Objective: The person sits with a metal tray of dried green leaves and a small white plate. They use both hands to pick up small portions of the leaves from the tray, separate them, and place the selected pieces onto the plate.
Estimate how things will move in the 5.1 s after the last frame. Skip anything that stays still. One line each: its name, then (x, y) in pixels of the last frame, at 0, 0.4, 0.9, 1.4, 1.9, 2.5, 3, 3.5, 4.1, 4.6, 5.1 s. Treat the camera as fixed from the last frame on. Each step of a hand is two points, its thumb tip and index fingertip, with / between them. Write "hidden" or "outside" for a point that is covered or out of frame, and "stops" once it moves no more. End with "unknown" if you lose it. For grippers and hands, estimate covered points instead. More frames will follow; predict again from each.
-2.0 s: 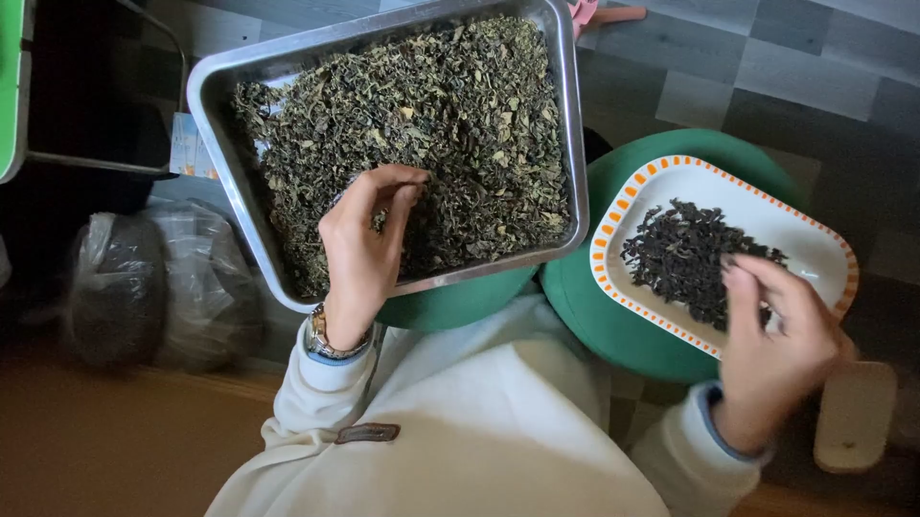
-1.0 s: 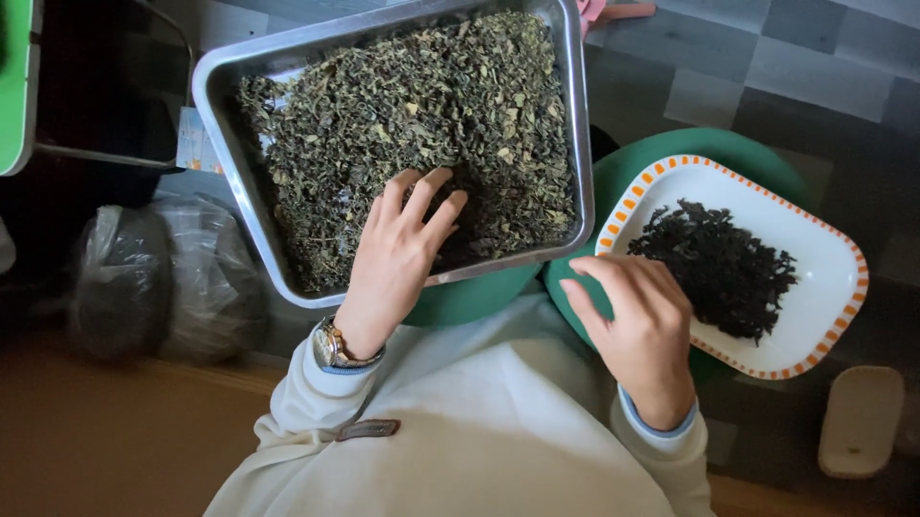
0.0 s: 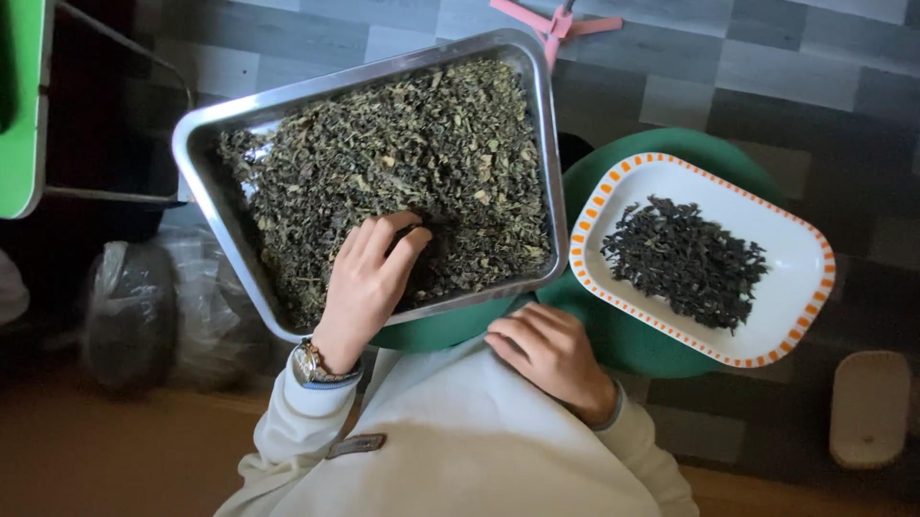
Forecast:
white plate with orange-striped rim: (701, 260) (701, 260) (726, 287) (731, 315) (727, 312) stops
left hand: (413, 235)/(425, 237) (412, 226)/(422, 221) (417, 226)/(426, 219) (442, 251)/(429, 215) (467, 235)/(456, 219) (455, 215)/(459, 209) (496, 239)/(499, 218) (479, 237)/(482, 233) (374, 260)/(325, 211) (422, 264)/(352, 177) (389, 236)/(395, 169)
right hand: (485, 329)/(487, 329) (604, 326)/(614, 321) (642, 335)/(656, 336) (660, 372)/(676, 376) (626, 371)/(661, 364) (581, 366)/(591, 361) (576, 364)/(583, 357) (572, 364)/(582, 358) (552, 365)/(562, 363) (539, 365)/(549, 367) (539, 371)/(552, 369)

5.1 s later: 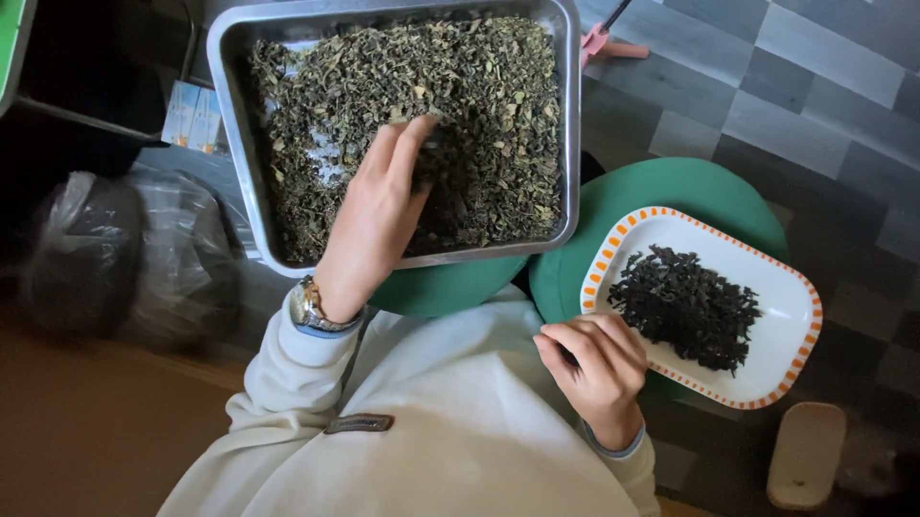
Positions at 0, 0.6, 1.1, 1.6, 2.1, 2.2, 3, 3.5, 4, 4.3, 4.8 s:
left hand: (412, 187)/(434, 118) (430, 187)/(438, 166) (436, 214)/(417, 193) (437, 184)/(438, 158) (393, 170)/(390, 152) (405, 176)/(397, 153) (443, 176)/(442, 177) (510, 227)/(512, 230) (663, 298)/(651, 308) (673, 313)/(664, 320) (625, 318)/(598, 315)
right hand: (538, 330)/(549, 332) (516, 238)/(524, 227) (489, 209)/(502, 198) (487, 207)/(499, 205) (490, 208)/(501, 206) (491, 208)/(503, 205) (496, 213)/(499, 208) (526, 247)/(536, 241) (704, 318)/(714, 315) (696, 327)/(709, 326) (693, 337)/(707, 353)

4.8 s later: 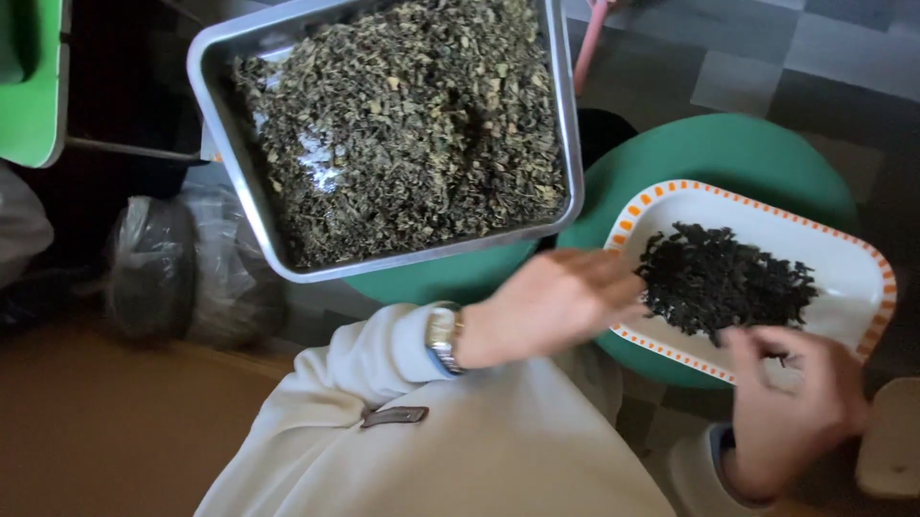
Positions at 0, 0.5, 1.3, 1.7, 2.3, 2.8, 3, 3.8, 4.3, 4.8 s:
left hand: (646, 305)/(615, 303) (408, 235)/(384, 232) (396, 215)/(362, 144) (405, 191)/(360, 107) (410, 186)/(351, 91) (406, 184)/(367, 116) (405, 182)/(373, 121) (388, 190)/(391, 132) (405, 192)/(388, 131) (415, 184)/(385, 127)
right hand: (740, 317)/(756, 336) (639, 314)/(660, 321) (463, 218)/(487, 158) (450, 185)/(456, 128) (439, 180)/(422, 115) (449, 198)/(434, 138) (448, 193)/(441, 143) (434, 182)/(436, 164) (426, 187)/(425, 167) (423, 182)/(405, 168)

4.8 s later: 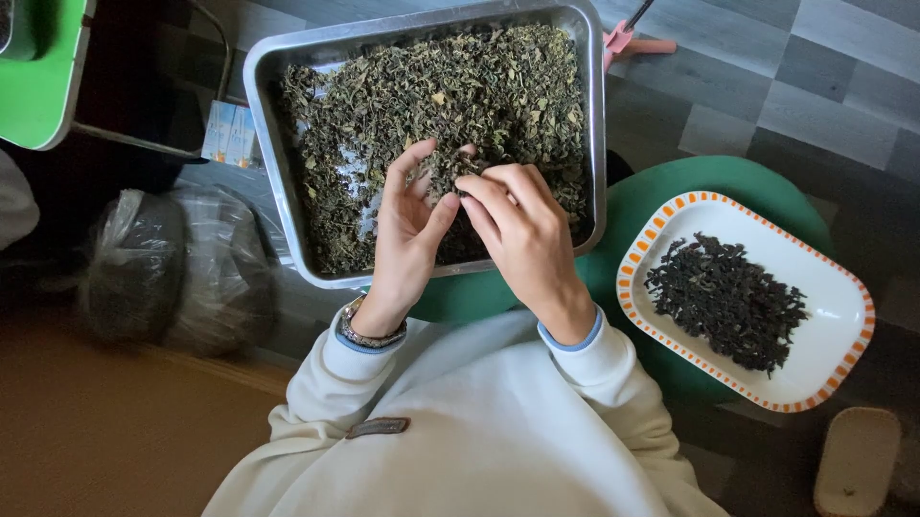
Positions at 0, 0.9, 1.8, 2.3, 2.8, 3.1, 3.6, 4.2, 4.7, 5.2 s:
left hand: (454, 195)/(434, 141) (447, 193)/(431, 134) (424, 192)/(420, 175) (494, 190)/(478, 178) (471, 192)/(495, 171) (478, 192)/(497, 172) (478, 187)/(489, 176) (496, 235)/(500, 248) (528, 278)/(524, 269) (444, 226)/(433, 204)
right hand: (467, 195)/(455, 179) (461, 187)/(453, 184) (713, 281)/(717, 289) (727, 307)/(728, 310) (711, 311)/(713, 309) (705, 310)/(707, 308) (699, 309)/(702, 306) (549, 287)/(511, 238) (534, 246)/(529, 242) (784, 302)/(753, 295)

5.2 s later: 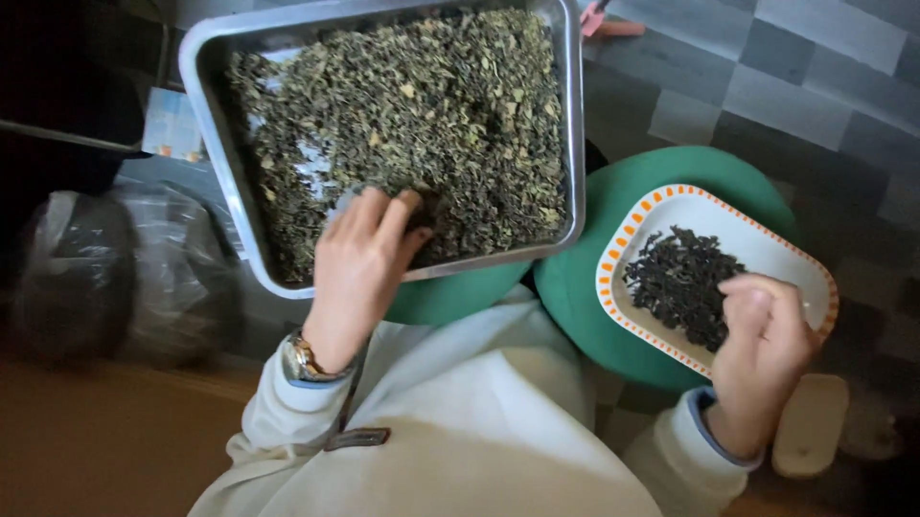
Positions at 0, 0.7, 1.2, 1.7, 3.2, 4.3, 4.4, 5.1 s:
left hand: (418, 226)/(405, 204) (456, 230)/(434, 215) (453, 216)/(424, 182) (460, 212)/(445, 176) (463, 204)/(456, 199) (465, 218)/(469, 214) (471, 221)/(475, 217) (442, 227)/(444, 205)
right hand: (761, 292)/(731, 285) (482, 221)/(496, 194) (463, 210)/(474, 167) (468, 216)/(467, 172) (474, 199)/(468, 188) (475, 216)/(469, 213) (483, 223)/(476, 223) (750, 303)/(764, 297)

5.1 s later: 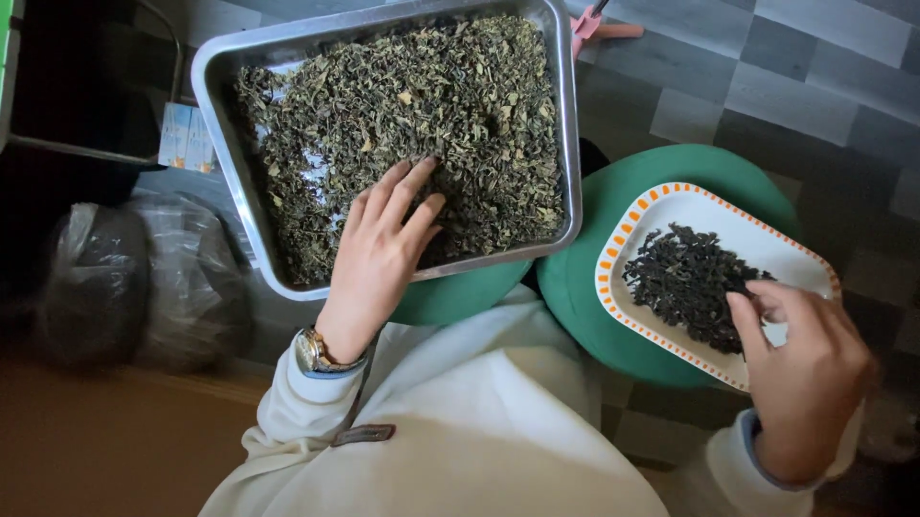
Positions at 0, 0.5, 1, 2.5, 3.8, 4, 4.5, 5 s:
left hand: (436, 223)/(437, 201) (411, 211)/(434, 194) (430, 204)/(431, 202) (407, 201)/(413, 175) (359, 189)/(421, 144) (423, 143)/(417, 96) (494, 139)/(472, 42) (463, 121)/(457, 72)
right hand: (741, 292)/(754, 286) (535, 167)/(540, 143) (520, 143)/(524, 138) (585, 276)/(589, 278) (580, 299)/(586, 301) stops

